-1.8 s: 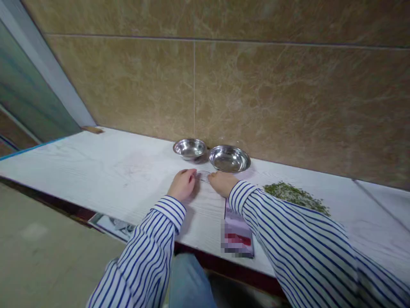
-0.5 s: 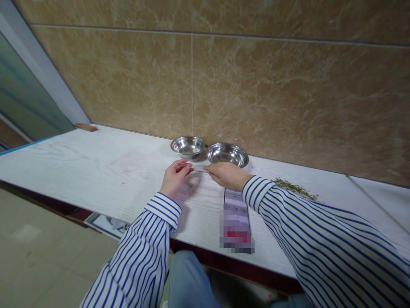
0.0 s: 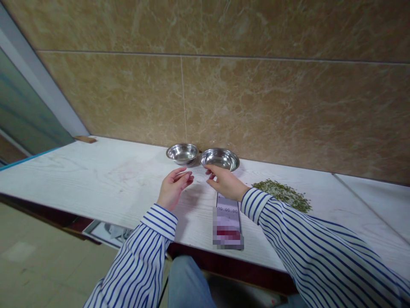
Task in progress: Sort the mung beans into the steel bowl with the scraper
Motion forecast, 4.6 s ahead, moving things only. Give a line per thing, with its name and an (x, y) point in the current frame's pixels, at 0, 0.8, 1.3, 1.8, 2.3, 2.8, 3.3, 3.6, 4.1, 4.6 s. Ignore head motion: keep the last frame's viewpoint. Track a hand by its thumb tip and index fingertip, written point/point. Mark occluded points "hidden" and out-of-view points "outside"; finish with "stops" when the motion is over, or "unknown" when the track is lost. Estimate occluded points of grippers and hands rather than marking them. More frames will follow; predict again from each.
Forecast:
large steel bowl: (220, 159) (220, 159) (221, 156) (223, 152) (224, 147) (247, 162) (277, 204) (289, 227) outside outside
clear plastic scraper: (201, 170) (257, 171) (269, 169) (277, 171) (290, 176) (326, 192) (357, 218) (366, 226) (370, 233) (361, 234)
left hand: (189, 175)/(186, 169) (206, 176)/(204, 174) unknown
right hand: (208, 181)/(202, 166) (260, 170)/(262, 175) (273, 169)/(273, 174) (283, 171)/(281, 176) (299, 176)/(297, 182) (344, 195)/(336, 200) (380, 223)/(368, 226) (391, 234)/(378, 236) (396, 245)/(381, 245) (382, 244)/(373, 244)

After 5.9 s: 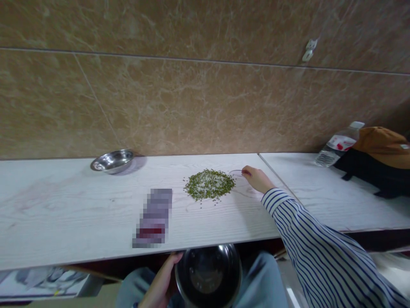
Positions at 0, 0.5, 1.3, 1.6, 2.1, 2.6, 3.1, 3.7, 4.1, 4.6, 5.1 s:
large steel bowl: (208, 274) (214, 272) (213, 271) (216, 272) (220, 273) (219, 273) (217, 273) (212, 275) (210, 277) stops
clear plastic scraper: (238, 175) (242, 167) (236, 173) (238, 178) (243, 180) (244, 185) (243, 188) (241, 188) (240, 190) (238, 192) (236, 193)
left hand: (182, 253)/(187, 246) (187, 252)/(191, 244) (187, 251)/(190, 243) (189, 251)/(193, 244) (193, 251)/(195, 243) (192, 253)/(194, 242) (190, 254)/(191, 242) (185, 257)/(186, 242) (183, 261)/(184, 246) stops
right hand: (243, 174)/(240, 174) (249, 168)/(246, 167) (243, 171)/(239, 172) (246, 175)/(243, 176) (252, 180)/(248, 179) (252, 186)/(249, 186) (251, 190)/(248, 189) (249, 191)/(245, 189) (248, 193)/(244, 192) (247, 195)/(242, 193) (245, 196)/(241, 194)

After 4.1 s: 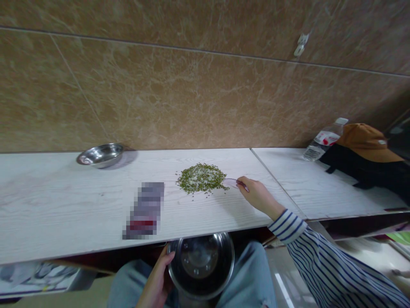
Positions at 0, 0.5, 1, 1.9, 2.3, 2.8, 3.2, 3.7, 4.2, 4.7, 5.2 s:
clear plastic scraper: (231, 183) (229, 185) (227, 186) (225, 188) (225, 188) (228, 191) (226, 193) (222, 190) (223, 193) stops
small batch of mung beans: (225, 188) (224, 190) (223, 190) (220, 192) (220, 193) (220, 194) (219, 194) (217, 198) stops
right hand: (239, 186)/(236, 185) (238, 187)/(234, 186) (236, 188)/(232, 187) (233, 190)/(230, 189) (234, 191)/(231, 189) (238, 194)/(235, 192) (234, 197)/(230, 195) (230, 192)/(226, 191) stops

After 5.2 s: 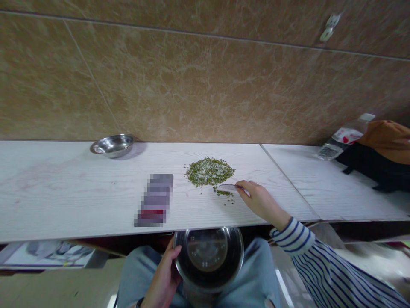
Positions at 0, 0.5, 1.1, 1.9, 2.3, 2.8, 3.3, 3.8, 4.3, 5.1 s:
large steel bowl: (209, 258) (210, 258) (209, 258) (208, 258) (208, 258) (208, 257) (206, 258) (206, 258) (206, 258) (201, 259)
clear plastic scraper: (229, 187) (226, 189) (226, 189) (225, 187) (225, 188) (224, 188) (223, 187) (219, 188) (211, 183) (206, 191)
left hand: (178, 245)/(181, 230) (178, 243)/(182, 229) (178, 244)/(181, 230) (177, 243)/(181, 229) (177, 243)/(182, 230) (176, 243)/(181, 230) (176, 243)/(178, 229) (175, 244)/(178, 229) (175, 244)/(178, 230) (169, 247)/(173, 231)
right hand: (239, 189)/(234, 188) (236, 190)/(231, 189) (236, 190)/(231, 189) (234, 188)/(230, 187) (234, 189)/(229, 188) (233, 188)/(229, 188) (232, 188)/(228, 187) (229, 189)/(225, 188) (219, 185)/(216, 185) (215, 189)/(211, 189)

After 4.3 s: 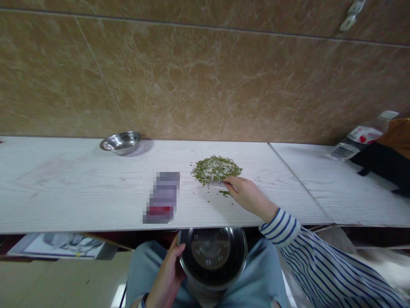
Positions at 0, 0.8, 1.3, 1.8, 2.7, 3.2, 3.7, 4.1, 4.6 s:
large steel bowl: (213, 257) (208, 257) (203, 260) (216, 262) (225, 260) (222, 260) stops
clear plastic scraper: (218, 181) (213, 189) (211, 195) (223, 198) (240, 187) (240, 192) (240, 200) stops
small batch of mung beans: (225, 193) (225, 193) (225, 193) (225, 193) (225, 193) (225, 193) (232, 203) stops
left hand: (182, 241)/(185, 228) (177, 244)/(180, 228) (172, 249)/(175, 232) (185, 249)/(188, 231) (195, 248)/(196, 230) stops
right hand: (227, 184)/(223, 184) (222, 188)/(218, 188) (221, 191)/(216, 194) (235, 196)/(228, 196) (250, 193)/(246, 188) (249, 199)/(245, 192) (252, 207)/(246, 200) (252, 209)/(245, 201) (252, 203)/(246, 197)

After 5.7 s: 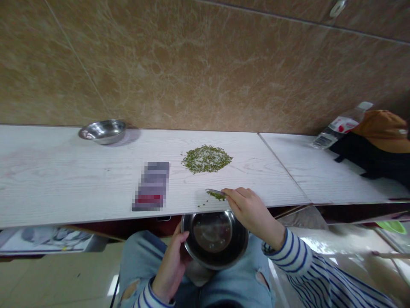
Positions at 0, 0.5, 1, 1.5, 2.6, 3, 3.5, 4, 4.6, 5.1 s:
large steel bowl: (215, 240) (215, 240) (211, 241) (201, 243) (203, 240) (201, 238) (197, 235) stops
clear plastic scraper: (216, 192) (213, 205) (215, 181) (202, 204) (225, 183) (207, 167) (200, 168) (205, 164) (201, 166) (202, 173)
small batch of mung beans: (217, 196) (213, 207) hidden hidden hidden hidden hidden hidden hidden hidden
left hand: (186, 230)/(188, 215) (189, 230)/(190, 214) (183, 231)/(184, 216) (171, 235)/(173, 219) (175, 234)/(177, 220) (174, 228)/(176, 215) (171, 223)/(172, 213) (173, 221)/(173, 209) (172, 222)/(172, 211) (171, 223)/(172, 213)
right hand: (229, 198)/(222, 192) (228, 212)/(219, 204) (225, 185)/(220, 180) (216, 206)/(208, 202) (236, 185)/(230, 182) (217, 169)/(213, 167) (208, 169)/(204, 168) (213, 163)/(210, 162) (210, 168)/(207, 166) (211, 173)/(207, 171)

